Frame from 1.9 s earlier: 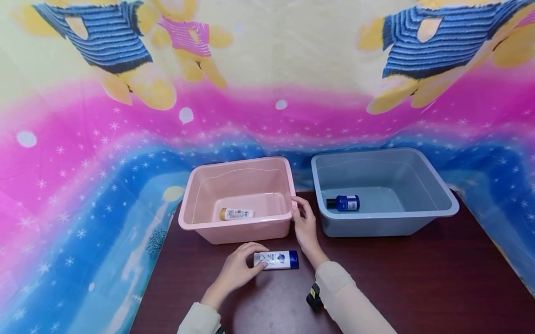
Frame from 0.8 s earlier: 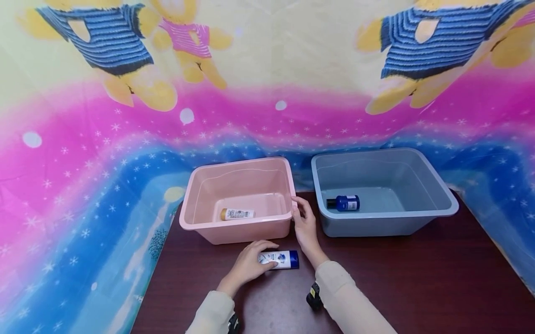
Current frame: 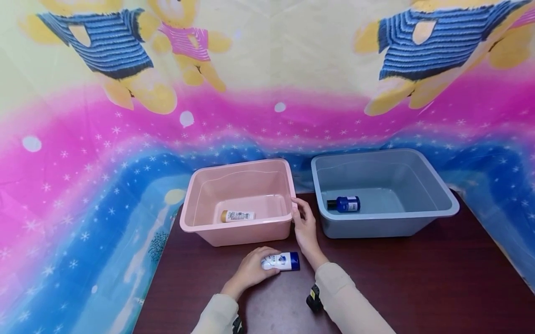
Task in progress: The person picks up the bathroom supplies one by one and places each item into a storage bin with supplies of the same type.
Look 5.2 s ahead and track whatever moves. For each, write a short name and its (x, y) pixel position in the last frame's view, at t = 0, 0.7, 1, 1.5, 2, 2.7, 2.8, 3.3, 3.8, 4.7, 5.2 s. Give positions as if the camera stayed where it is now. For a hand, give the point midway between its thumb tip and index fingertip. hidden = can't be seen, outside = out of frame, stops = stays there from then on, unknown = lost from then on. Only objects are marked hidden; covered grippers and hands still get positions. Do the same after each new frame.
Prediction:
white bottle with blue cap: (278, 262) (278, 262) (278, 262) (276, 264) (272, 264) (269, 263) (268, 262) (264, 259) (257, 254) (251, 250) (245, 247)
left hand: (283, 262) (284, 263) (284, 263) (281, 265) (276, 265) (273, 264) (272, 264) (269, 260) (261, 255) (254, 252) (248, 249)

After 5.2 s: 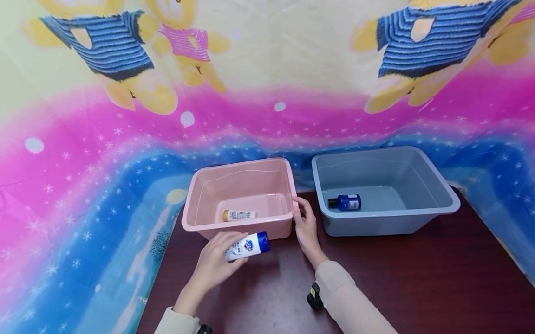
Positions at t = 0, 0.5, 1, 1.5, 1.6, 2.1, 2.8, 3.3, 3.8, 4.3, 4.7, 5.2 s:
white bottle with blue cap: (247, 246) (244, 239) (243, 231) (240, 226) (240, 224) (239, 216) (239, 207) (240, 201) stops
left hand: (250, 248) (248, 240) (246, 233) (243, 227) (243, 225) (242, 216) (242, 207) (242, 202) stops

